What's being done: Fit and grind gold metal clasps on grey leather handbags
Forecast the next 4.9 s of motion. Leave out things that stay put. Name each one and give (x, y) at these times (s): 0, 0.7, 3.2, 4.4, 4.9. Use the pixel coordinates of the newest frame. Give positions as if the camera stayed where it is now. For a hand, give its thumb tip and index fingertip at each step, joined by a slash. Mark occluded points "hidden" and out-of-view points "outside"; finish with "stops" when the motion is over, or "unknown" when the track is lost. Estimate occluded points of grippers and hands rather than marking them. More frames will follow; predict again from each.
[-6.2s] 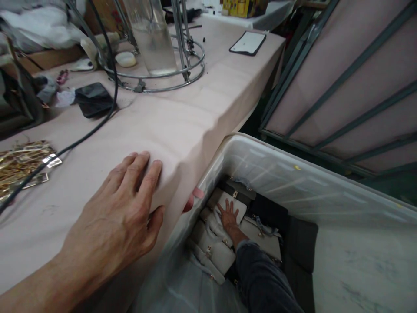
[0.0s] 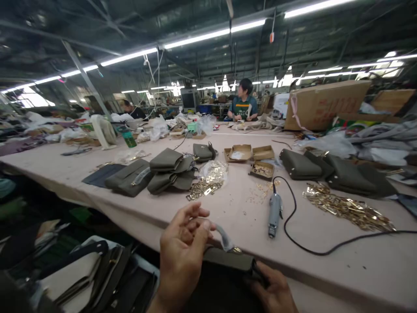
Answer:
dark grey leather handbag: (223, 283) (233, 275) (243, 278) (230, 288) (230, 283)
gold metal clasp: hidden hidden (316, 219) (235, 269) (243, 251)
left hand: (211, 222)/(201, 207) (218, 208)/(226, 215) (237, 265)/(234, 265) (231, 267)/(229, 257) (231, 247)/(235, 250)

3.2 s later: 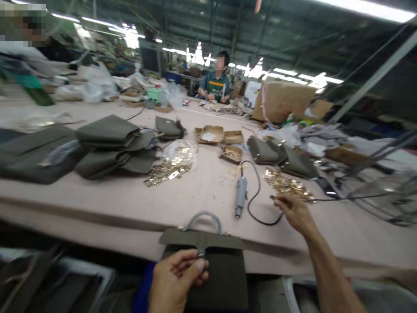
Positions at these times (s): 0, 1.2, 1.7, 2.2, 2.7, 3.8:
dark grey leather handbag: (212, 271) (196, 287) (198, 285) (206, 285) (206, 287) (209, 284)
gold metal clasp: (274, 198) (203, 264) (213, 241) (217, 235) (213, 239) (210, 238)
left hand: (206, 260)/(201, 256) (199, 263)/(197, 251) (200, 241)/(204, 243) (206, 246)/(208, 242) (207, 256)/(209, 246) (177, 260)/(182, 270)
right hand: (271, 201)/(270, 201) (204, 254)/(202, 254) (215, 233)/(213, 230) (220, 227)/(219, 225) (216, 232)/(214, 230) (215, 228)/(213, 226)

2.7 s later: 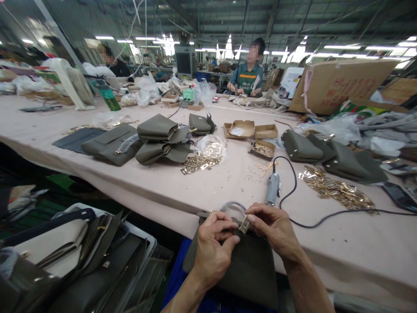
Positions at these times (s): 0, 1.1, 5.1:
dark grey leather handbag: (238, 261) (241, 260) (203, 252)
gold metal clasp: (245, 224) (242, 222) (231, 214)
left hand: (239, 237)/(241, 228) (212, 233)/(216, 244) (233, 212)/(239, 217)

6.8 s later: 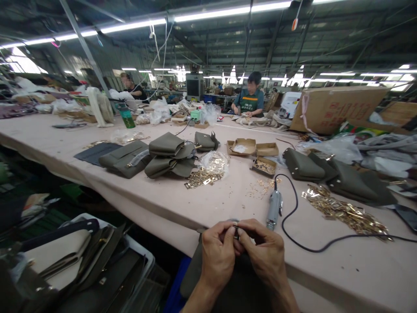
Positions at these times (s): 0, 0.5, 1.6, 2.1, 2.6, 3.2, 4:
left hand: (237, 226)/(241, 227) (238, 225)/(242, 227) (239, 224)/(242, 228) (239, 237)/(241, 230) (240, 236)/(237, 232) (247, 237)/(241, 231) (238, 228)/(244, 239)
right hand: (240, 230)/(237, 227) (238, 226)/(237, 225) (239, 225)/(237, 223) (241, 224)/(240, 222) (241, 223)/(242, 222) (242, 224)/(242, 222) (233, 218)/(235, 223)

